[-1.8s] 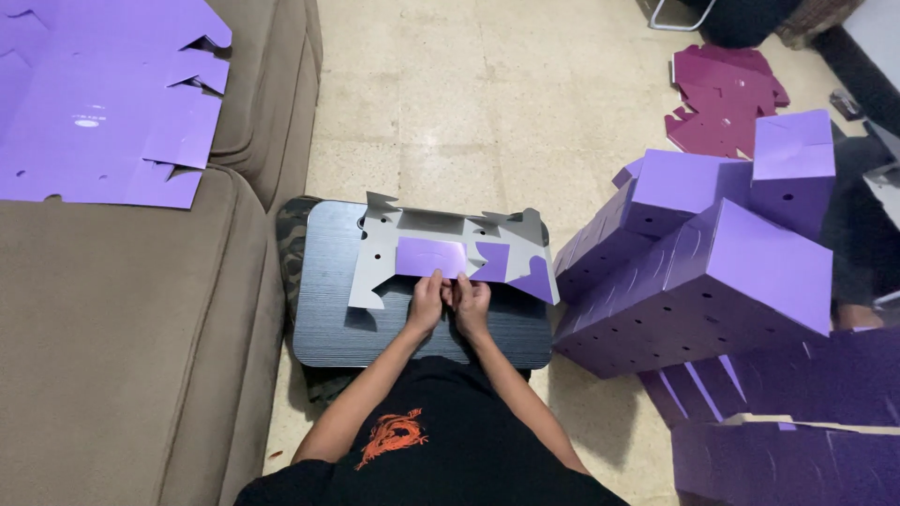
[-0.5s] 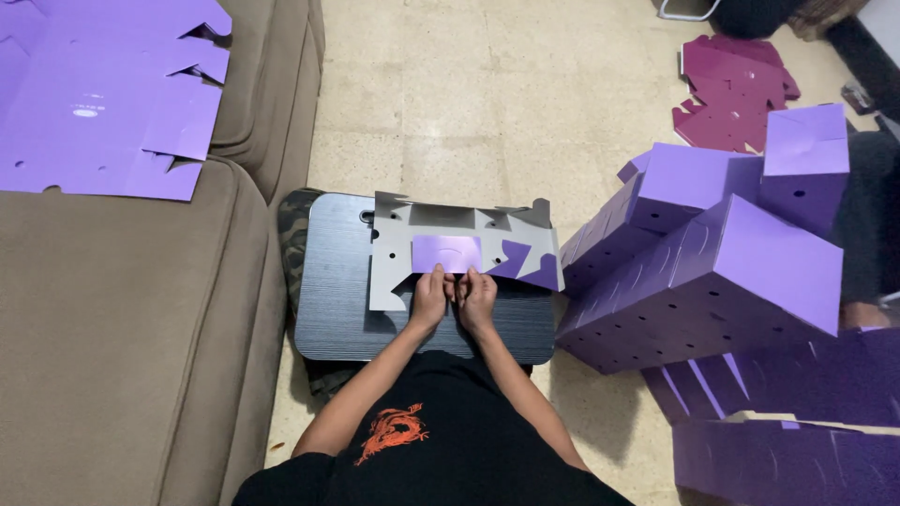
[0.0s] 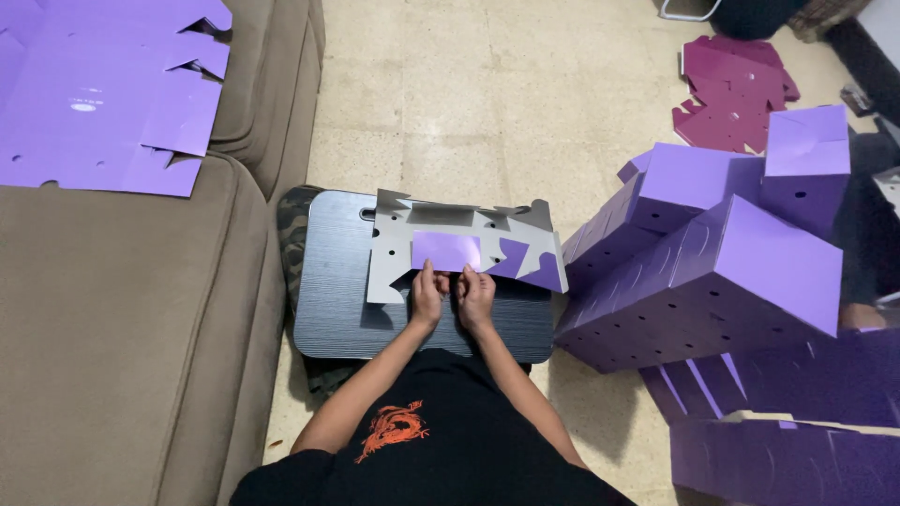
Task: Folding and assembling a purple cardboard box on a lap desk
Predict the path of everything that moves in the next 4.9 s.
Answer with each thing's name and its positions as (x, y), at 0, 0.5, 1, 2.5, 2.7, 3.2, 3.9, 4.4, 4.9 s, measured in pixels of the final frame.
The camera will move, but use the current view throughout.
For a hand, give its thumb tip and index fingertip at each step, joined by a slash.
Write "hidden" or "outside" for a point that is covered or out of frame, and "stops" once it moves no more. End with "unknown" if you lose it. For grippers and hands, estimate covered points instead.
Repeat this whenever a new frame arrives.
purple cardboard box: (458, 247) (455, 245) (459, 247) (457, 235) (464, 232) (470, 230) (471, 235) (472, 242) (480, 247)
left hand: (429, 260)/(450, 277) (431, 260)/(446, 283) (423, 260)/(443, 283) (415, 264)/(418, 278) (421, 265)/(423, 283) (417, 267)/(423, 283) (413, 266)/(420, 299) (444, 242)/(428, 245) (480, 242)/(479, 241)
right hand: (463, 266)/(457, 288) (464, 266)/(456, 288) (471, 264)/(463, 280) (414, 269)/(414, 280) (431, 266)/(430, 278) (436, 262)/(437, 274) (435, 266)/(424, 279) (430, 278)/(432, 300) (428, 290)/(437, 314)

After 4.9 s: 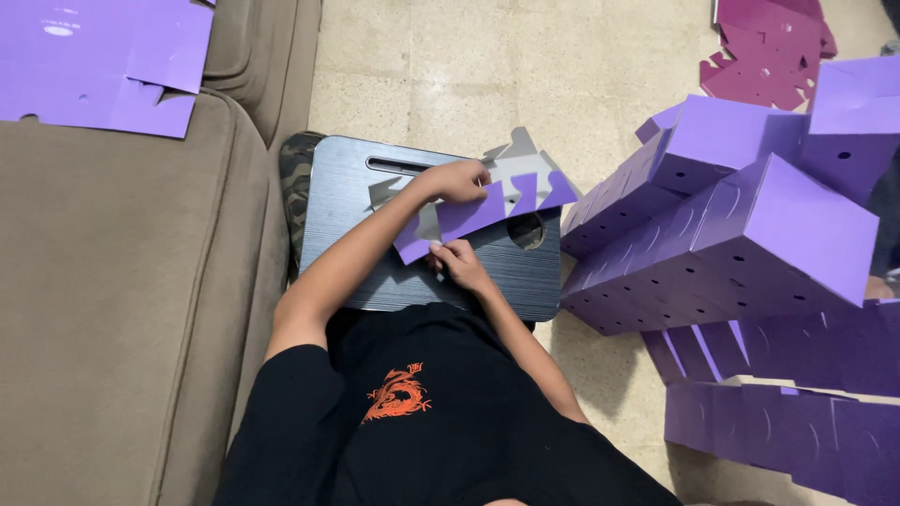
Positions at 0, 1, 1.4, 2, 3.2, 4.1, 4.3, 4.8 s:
purple cardboard box: (485, 201) (495, 190) (497, 193) (484, 194) (484, 198) (416, 216) (421, 217) (430, 199)
left hand: (486, 196)/(485, 195) (461, 184)/(455, 165) (464, 209)/(439, 161) (463, 212)/(428, 176) (476, 229)/(435, 198) (472, 230)/(413, 165) (472, 268)/(470, 226) (469, 200)/(481, 185)
right hand: (430, 244)/(438, 269) (546, 270)/(533, 264) (571, 241)/(576, 242) (573, 244)/(564, 250) (511, 238)/(508, 249) (502, 254)/(522, 218) (513, 240)/(517, 221) (505, 202)/(511, 175)

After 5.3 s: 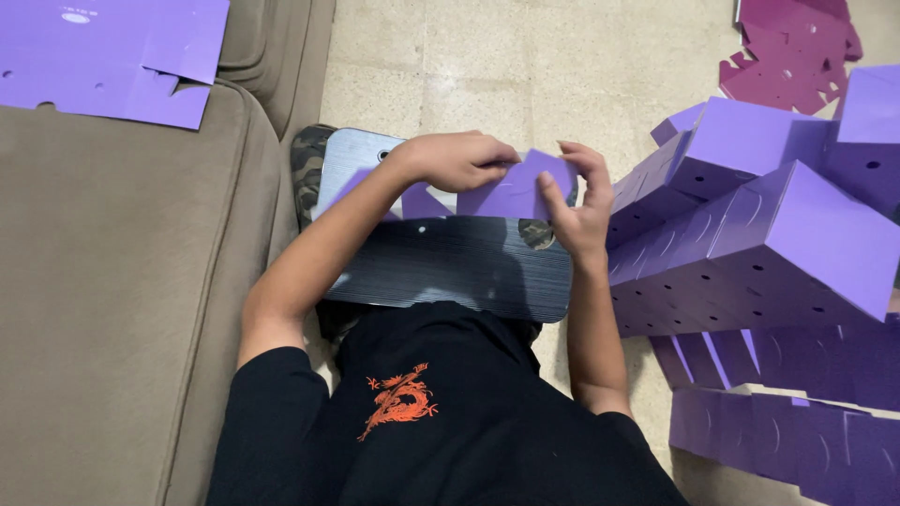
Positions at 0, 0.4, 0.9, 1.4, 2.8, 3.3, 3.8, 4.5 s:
purple cardboard box: (471, 194) (479, 188) (467, 192) (454, 177) (479, 189) (496, 209) stops
left hand: (504, 177)/(511, 177) (505, 164)/(529, 156) (512, 175)/(535, 156) (539, 283)/(542, 263) (458, 209)/(473, 188) (448, 203)/(458, 177) (446, 203)/(454, 179) (460, 219)/(460, 210)
right hand: (539, 175)/(561, 156) (556, 170)/(583, 159) (529, 186)/(537, 169) (555, 176)/(546, 180) (479, 260)/(479, 252) (576, 243)/(572, 239) (560, 252)/(548, 259) (532, 240)/(522, 254)

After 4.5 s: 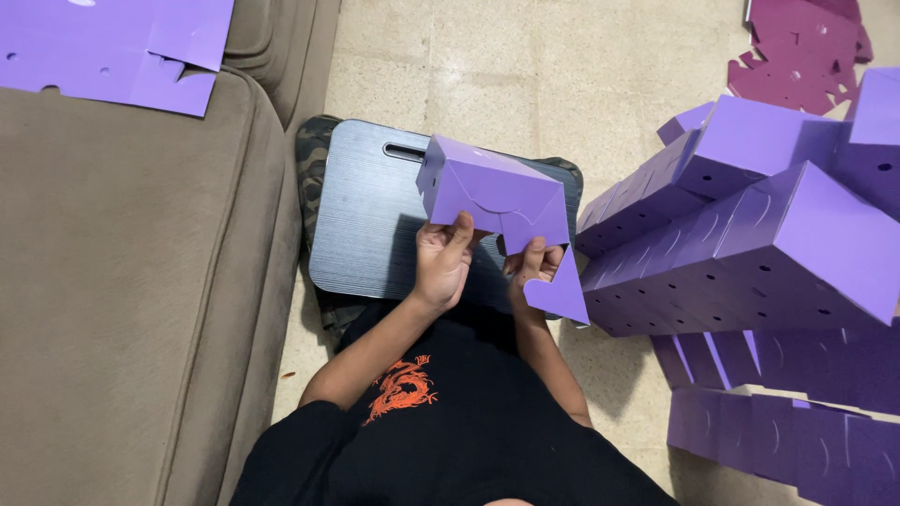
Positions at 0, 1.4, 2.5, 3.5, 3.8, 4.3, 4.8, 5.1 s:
purple cardboard box: (501, 204) (485, 231) (515, 228) (499, 194) (505, 192) (569, 105) (544, 96) (566, 85)
left hand: (465, 215)/(466, 206) (464, 221)/(462, 224) (473, 279)/(438, 225) (443, 218)/(413, 193) (444, 236)/(450, 227) (492, 141)/(491, 136) (506, 130)/(503, 111) (511, 145)/(507, 128)
right hand: (538, 238)/(527, 252) (459, 247)/(488, 232) (529, 225)/(520, 221) (481, 250)/(484, 219) (479, 243)/(473, 226) (593, 175)/(606, 163) (576, 118)/(598, 82) (564, 127)/(579, 92)

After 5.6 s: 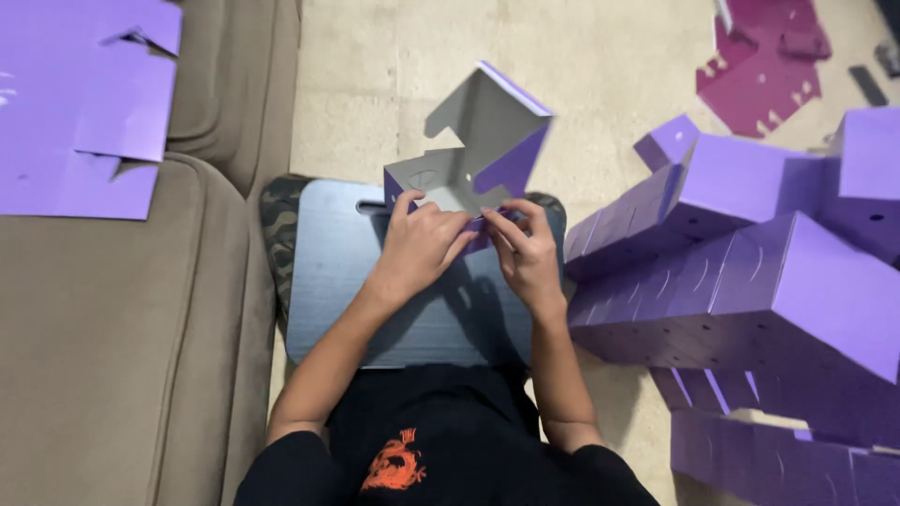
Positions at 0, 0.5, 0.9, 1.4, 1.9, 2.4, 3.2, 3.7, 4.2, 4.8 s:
purple cardboard box: (471, 166) (470, 232) (471, 236) (459, 274) (452, 265) (457, 286) (456, 277) stops
left hand: (471, 237)/(469, 224) (492, 301)/(487, 281) (412, 251)/(393, 234) (419, 255)/(397, 211) (413, 245)/(415, 200) (422, 265)/(418, 225) (418, 259)/(417, 221) (419, 261)/(417, 229) stops
right hand: (492, 231)/(486, 212) (497, 265)/(505, 248) (506, 257)/(513, 245) (504, 258)/(509, 243) (497, 263)/(516, 234) (503, 269)/(514, 239) stops

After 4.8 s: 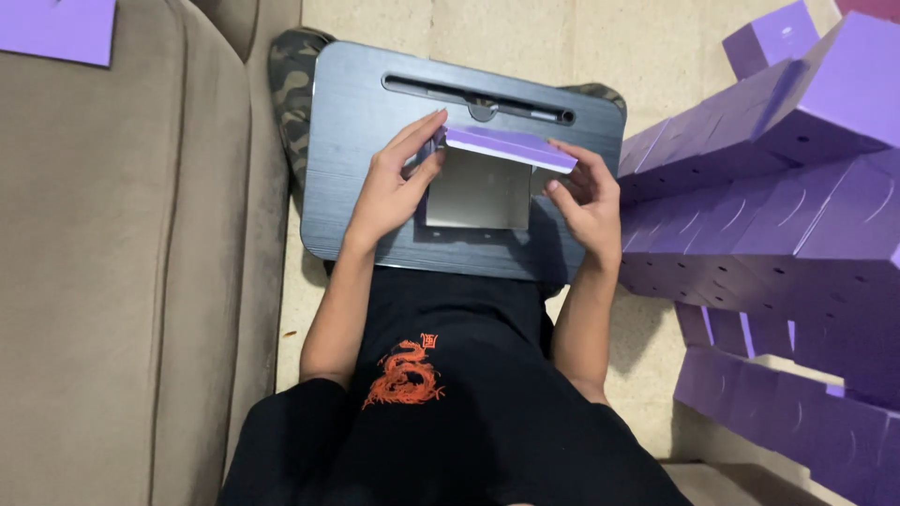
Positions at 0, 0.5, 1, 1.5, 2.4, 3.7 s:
left hand: (445, 157)/(449, 114) (443, 156)/(447, 117) (433, 154)/(439, 116) (427, 201)/(441, 162) (447, 223)/(449, 177) (435, 212)/(441, 176)
right hand: (544, 181)/(560, 148) (544, 183)/(560, 150) (540, 183)/(554, 150) (538, 200)/(547, 164) (520, 224)/(530, 182) (528, 210)/(526, 187)

